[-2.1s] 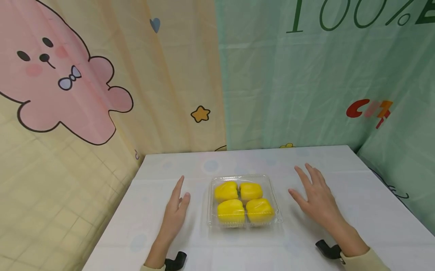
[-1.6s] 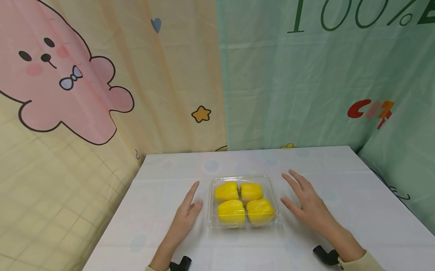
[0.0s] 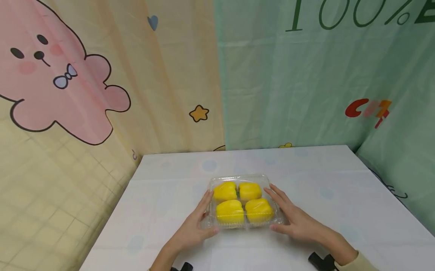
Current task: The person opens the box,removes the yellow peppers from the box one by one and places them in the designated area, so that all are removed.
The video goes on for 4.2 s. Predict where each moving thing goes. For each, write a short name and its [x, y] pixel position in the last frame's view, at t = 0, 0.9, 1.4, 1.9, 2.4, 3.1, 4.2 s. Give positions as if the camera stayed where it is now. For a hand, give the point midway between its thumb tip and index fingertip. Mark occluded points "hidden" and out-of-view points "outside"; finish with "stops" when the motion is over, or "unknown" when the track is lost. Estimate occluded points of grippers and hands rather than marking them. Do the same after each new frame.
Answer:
left hand: [215, 210] [212, 210] [211, 209] [211, 208] [212, 208] [211, 202] [208, 189]
right hand: [267, 207] [269, 204] [269, 205] [269, 206] [268, 206] [270, 199] [270, 187]

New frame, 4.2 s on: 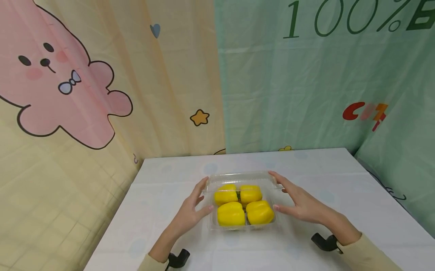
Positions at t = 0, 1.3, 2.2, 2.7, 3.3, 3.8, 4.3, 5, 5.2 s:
clear plastic clamshell box: [242, 196] [240, 189] [239, 186] [239, 185] [240, 190] stops
left hand: [209, 192] [206, 176] [207, 176] [208, 178] [209, 181] [208, 182] [209, 182] [206, 184] [206, 186]
right hand: [270, 189] [267, 170] [263, 170] [261, 172] [261, 175] [261, 178] [262, 178] [263, 176] [263, 174]

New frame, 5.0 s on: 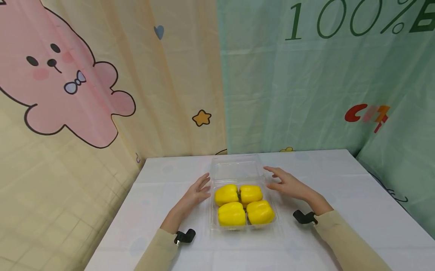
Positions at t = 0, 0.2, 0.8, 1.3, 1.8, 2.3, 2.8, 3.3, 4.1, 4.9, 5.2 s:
yellow bell pepper: [251, 194] [251, 194] [251, 194] [251, 194] [251, 194] [251, 194] [251, 194] [251, 194] [253, 192] [253, 186] [255, 184]
left hand: [208, 184] [207, 185] [208, 193] [211, 197] [212, 198] stops
right hand: [264, 177] [264, 175] [258, 176] [249, 185] [243, 191] [241, 192] [240, 196] [240, 196] [243, 194] [245, 186] [248, 184]

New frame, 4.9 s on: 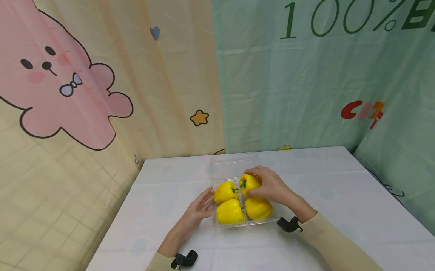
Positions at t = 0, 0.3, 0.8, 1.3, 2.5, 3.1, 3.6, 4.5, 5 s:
yellow bell pepper: [251, 184] [253, 183] [261, 179] [269, 176] [282, 179] [287, 179] stops
right hand: [244, 185] [246, 183] [255, 176] [263, 172] [280, 172] [289, 173] [289, 174] [290, 167] [292, 160]

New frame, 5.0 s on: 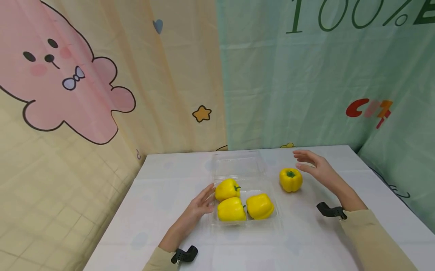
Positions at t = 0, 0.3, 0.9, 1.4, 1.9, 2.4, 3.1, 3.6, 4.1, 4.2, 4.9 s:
right hand: [295, 158] [292, 158] [281, 163] [266, 177] [256, 191] [250, 202] [249, 208] [249, 207] [248, 205] [249, 203] [253, 198]

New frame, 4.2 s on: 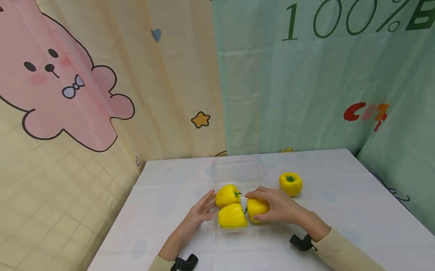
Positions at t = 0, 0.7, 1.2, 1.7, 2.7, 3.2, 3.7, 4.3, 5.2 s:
yellow bell pepper: [260, 209] [262, 203] [264, 201] [267, 200] [276, 199] [283, 198] [289, 198] [292, 202] [295, 203]
right hand: [248, 208] [253, 203] [256, 202] [260, 201] [271, 199] [279, 199] [288, 201] [293, 206] [299, 207]

